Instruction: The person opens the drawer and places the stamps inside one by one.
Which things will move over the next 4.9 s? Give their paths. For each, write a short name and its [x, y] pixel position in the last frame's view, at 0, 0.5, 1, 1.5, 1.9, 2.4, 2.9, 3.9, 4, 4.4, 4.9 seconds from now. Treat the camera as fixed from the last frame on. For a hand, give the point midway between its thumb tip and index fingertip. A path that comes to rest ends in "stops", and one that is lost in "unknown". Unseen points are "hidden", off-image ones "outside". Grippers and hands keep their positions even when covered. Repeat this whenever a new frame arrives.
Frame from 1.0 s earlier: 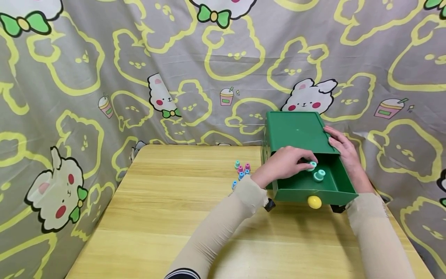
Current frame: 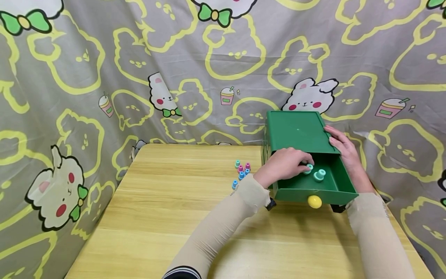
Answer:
left hand: [315, 169] [316, 166] [317, 162] [299, 150] [267, 136] [244, 144] [239, 156] [240, 164] [240, 164] [240, 164] [240, 158]

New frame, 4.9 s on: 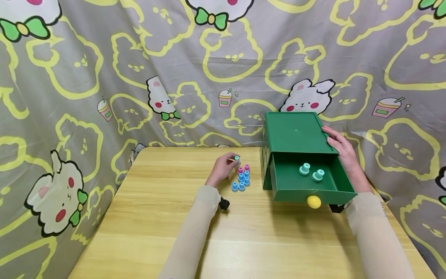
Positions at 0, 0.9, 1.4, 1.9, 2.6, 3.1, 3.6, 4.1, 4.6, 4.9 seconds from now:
mint green stamp: [237, 160] [238, 154] [243, 152] [251, 151] [261, 151] [276, 156] [286, 160] [297, 164] [297, 165] [297, 168]
left hand: [239, 159] [241, 153] [246, 152] [254, 150] [264, 149] [279, 156] [289, 161] [300, 165] [301, 166] [301, 169]

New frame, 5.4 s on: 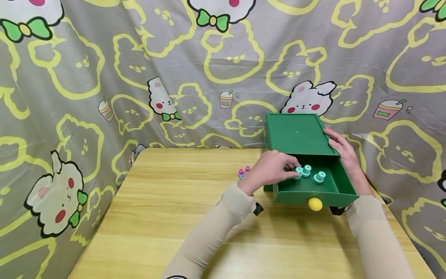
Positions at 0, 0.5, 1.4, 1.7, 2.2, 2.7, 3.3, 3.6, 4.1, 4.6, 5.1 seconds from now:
left hand: [302, 174] [301, 177] [301, 177] [301, 177] [302, 176] [307, 170] [327, 205] [328, 227] [324, 219] [324, 212] [325, 210]

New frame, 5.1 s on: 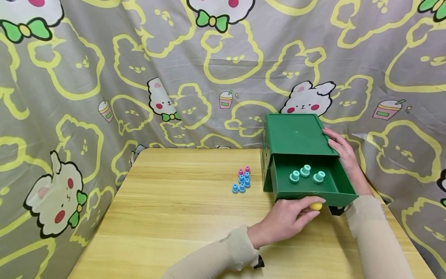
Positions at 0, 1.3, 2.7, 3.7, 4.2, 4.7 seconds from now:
green drawer with yellow knob: [312, 182] [310, 178] [307, 170] [306, 167] stops
left hand: [325, 209] [322, 199] [317, 185] [314, 177] [312, 173] [312, 171]

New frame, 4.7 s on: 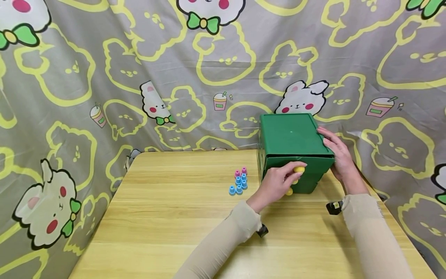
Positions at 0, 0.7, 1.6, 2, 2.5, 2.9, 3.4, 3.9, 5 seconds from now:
left hand: [307, 171] [305, 167] [305, 167] [301, 180] [298, 181] [301, 180] [301, 181] [301, 183] [303, 190]

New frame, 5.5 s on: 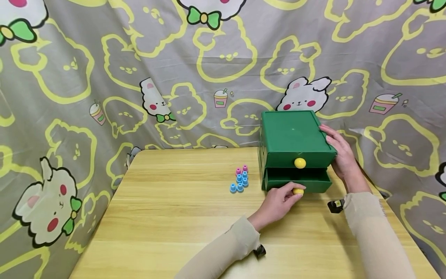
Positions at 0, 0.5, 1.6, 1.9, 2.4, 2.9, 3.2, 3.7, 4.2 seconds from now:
green drawer with yellow knob: [298, 181] [298, 184] [300, 188] [300, 188] [301, 191] [302, 194] stops
left hand: [306, 193] [307, 198] [310, 206] [310, 207] [312, 214] [313, 221] [314, 223] [313, 227] [313, 229]

